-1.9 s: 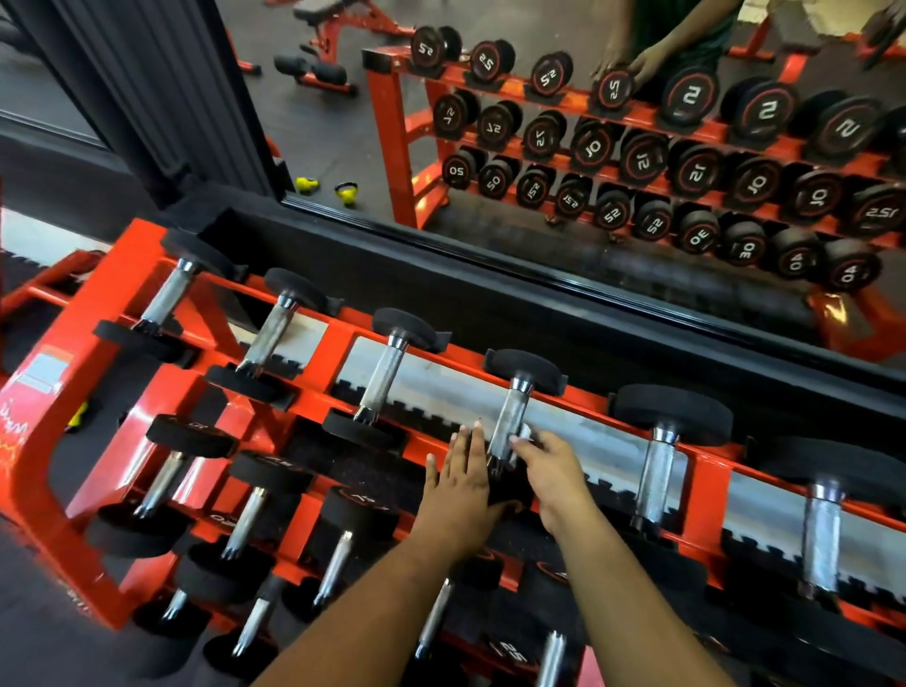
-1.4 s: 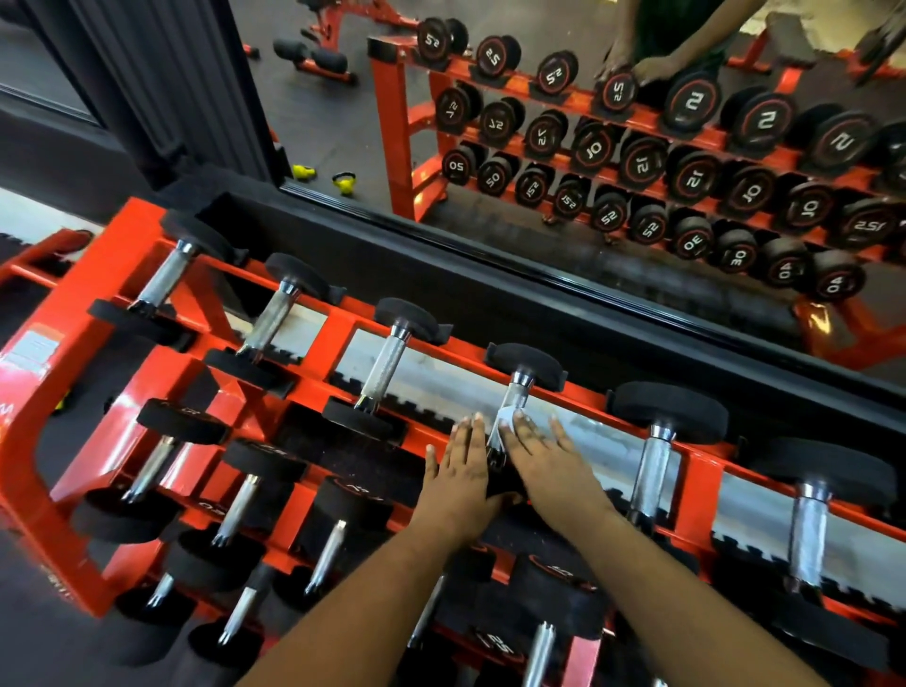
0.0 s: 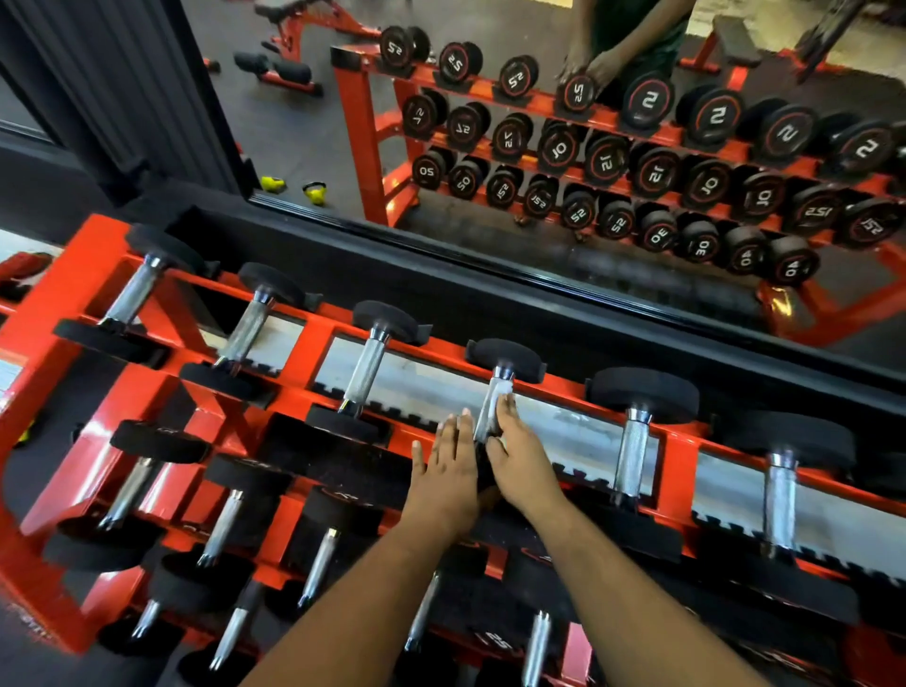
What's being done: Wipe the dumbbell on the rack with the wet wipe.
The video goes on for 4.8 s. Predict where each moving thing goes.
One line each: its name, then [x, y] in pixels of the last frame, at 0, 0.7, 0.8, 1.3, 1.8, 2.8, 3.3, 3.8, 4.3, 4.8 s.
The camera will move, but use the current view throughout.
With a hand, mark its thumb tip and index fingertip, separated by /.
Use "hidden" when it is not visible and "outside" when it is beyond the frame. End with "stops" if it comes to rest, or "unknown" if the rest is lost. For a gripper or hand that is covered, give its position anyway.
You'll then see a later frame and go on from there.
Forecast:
white wet wipe: [501, 398] [503, 427] [506, 439] [624, 461] [626, 488] [632, 484] [635, 453] [655, 467] [651, 459] [655, 435]
left hand: [494, 480]/[460, 409] [504, 474]/[462, 412] [504, 475]/[460, 412] [643, 546]/[562, 465] [700, 548]/[605, 473] [680, 537]/[605, 469] stops
right hand: [489, 435]/[502, 390] [488, 416]/[481, 422] [501, 434]/[489, 437] [638, 467]/[621, 443] [653, 504]/[614, 483] [679, 515]/[629, 486] [683, 494]/[641, 454] [647, 484]/[646, 442] [640, 456]/[631, 438] [653, 455]/[647, 424]

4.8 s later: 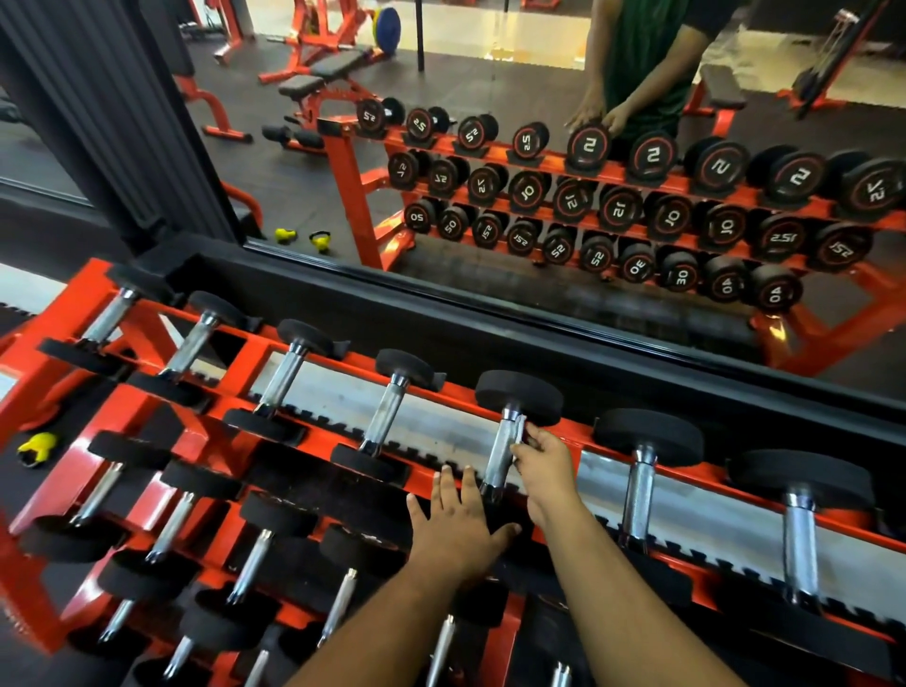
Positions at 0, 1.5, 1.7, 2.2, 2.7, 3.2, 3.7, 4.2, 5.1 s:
white wet wipe: [520, 432] [515, 450] [493, 442] [497, 440] [520, 459] [489, 464] [512, 479] [493, 435] [502, 431]
right hand: [513, 449]/[516, 423] [504, 426]/[499, 427] [496, 424]/[492, 429] [505, 425]/[498, 428] [507, 435]/[502, 434] [484, 455]/[483, 451] [512, 490]/[501, 477] [514, 456]/[481, 428] [499, 477]/[479, 457]

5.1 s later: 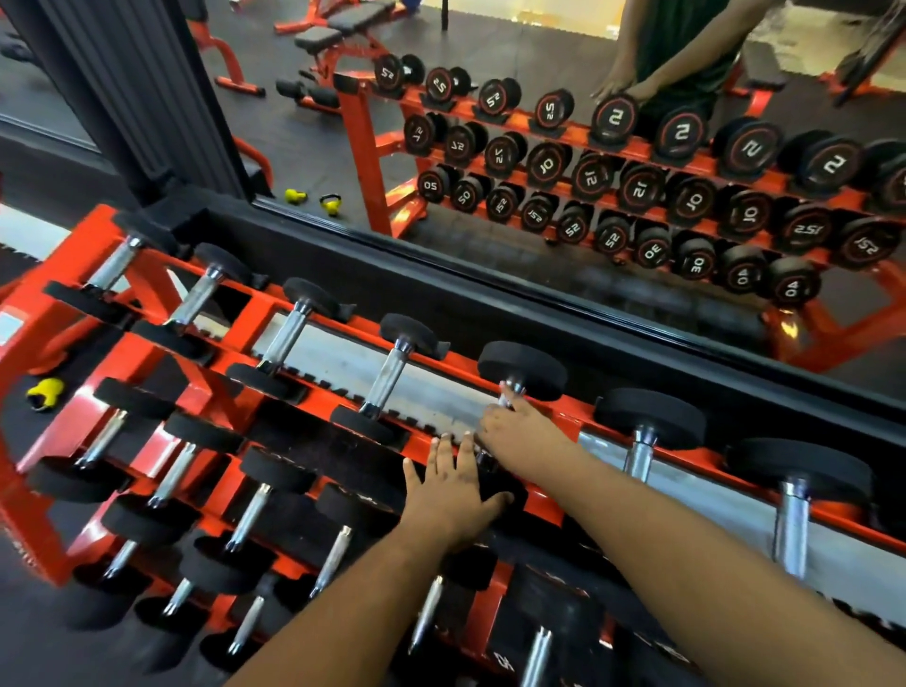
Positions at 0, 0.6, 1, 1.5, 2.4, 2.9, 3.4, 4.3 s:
white wet wipe: [503, 402] [485, 439] [493, 428] [508, 437] [509, 454] [497, 451] [662, 633] outside
left hand: [508, 485]/[464, 426] [509, 487]/[464, 428] [509, 487]/[464, 428] [508, 486]/[464, 428] [508, 486]/[463, 427] [510, 490]/[462, 424] [652, 653]/[651, 655] outside
right hand: [496, 447]/[478, 426] [520, 462]/[477, 437] [530, 452]/[489, 419] [503, 448]/[509, 418] [503, 472]/[490, 467] [504, 474]/[486, 465] [683, 649]/[691, 611] outside

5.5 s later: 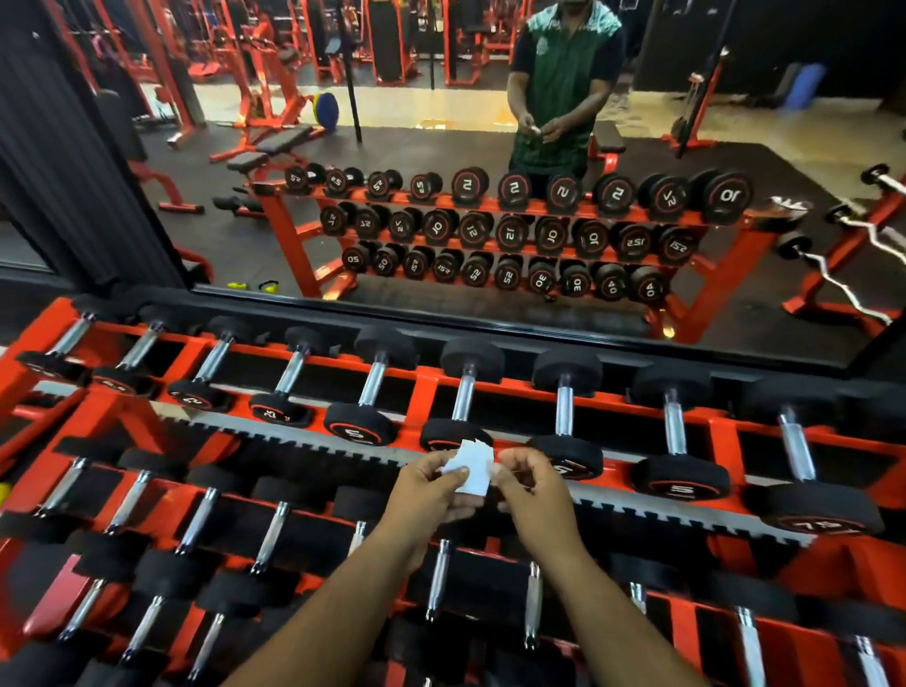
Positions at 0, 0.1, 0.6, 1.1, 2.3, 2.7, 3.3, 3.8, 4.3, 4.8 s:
white wet wipe: [470, 466] [483, 465] [475, 455] [459, 406] [457, 385] [455, 395] [454, 395] [456, 382] stops
left hand: [466, 471]/[472, 464] [479, 467]/[485, 461] [467, 438]/[468, 440] [454, 418]/[441, 399] [476, 432]/[435, 397] stops
right hand: [493, 465]/[494, 455] [499, 462]/[500, 444] [490, 451]/[471, 442] [467, 402]/[459, 403] [482, 402]/[454, 376] [478, 410]/[454, 388] [469, 406]/[455, 406] [465, 400]/[447, 391] [470, 420]/[444, 412] [471, 395]/[463, 372]

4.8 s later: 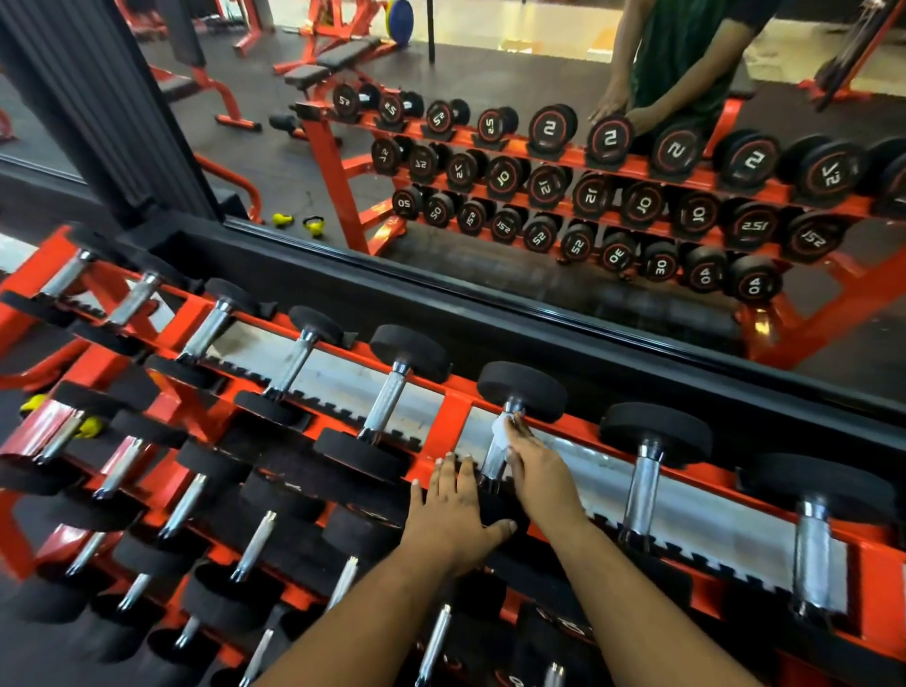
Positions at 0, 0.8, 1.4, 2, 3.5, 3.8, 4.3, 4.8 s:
white wet wipe: [503, 431] [501, 459] [509, 433] [515, 427] [491, 461] [515, 473] [485, 454] [493, 433]
right hand: [512, 449]/[507, 412] [493, 472]/[504, 445] [497, 434]/[494, 423] [502, 423]/[502, 417] [484, 455]/[482, 453] [516, 476]/[506, 471] [519, 478]/[486, 447] [533, 464]/[494, 431]

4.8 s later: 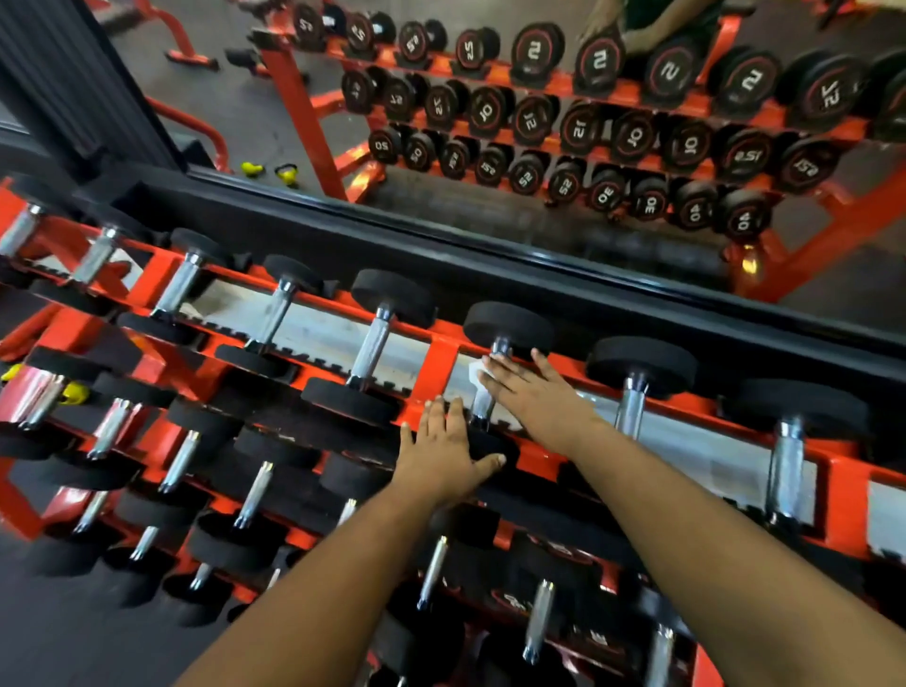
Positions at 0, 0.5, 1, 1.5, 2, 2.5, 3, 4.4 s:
white wet wipe: [481, 374] [487, 368] [507, 367] [506, 393] [493, 408] [639, 439] [627, 443] [622, 416]
left hand: [502, 451]/[453, 392] [501, 451]/[453, 391] [500, 451]/[455, 392] [501, 452]/[455, 388] [501, 457]/[455, 392] [594, 513]/[543, 427] [685, 514]/[603, 443] [665, 502]/[599, 438]
right hand: [521, 401]/[482, 372] [506, 402]/[489, 361] [487, 367]/[488, 361] [513, 396]/[499, 406] [501, 427]/[476, 418] [663, 460]/[635, 433] [649, 453]/[621, 433] [661, 451]/[618, 408]

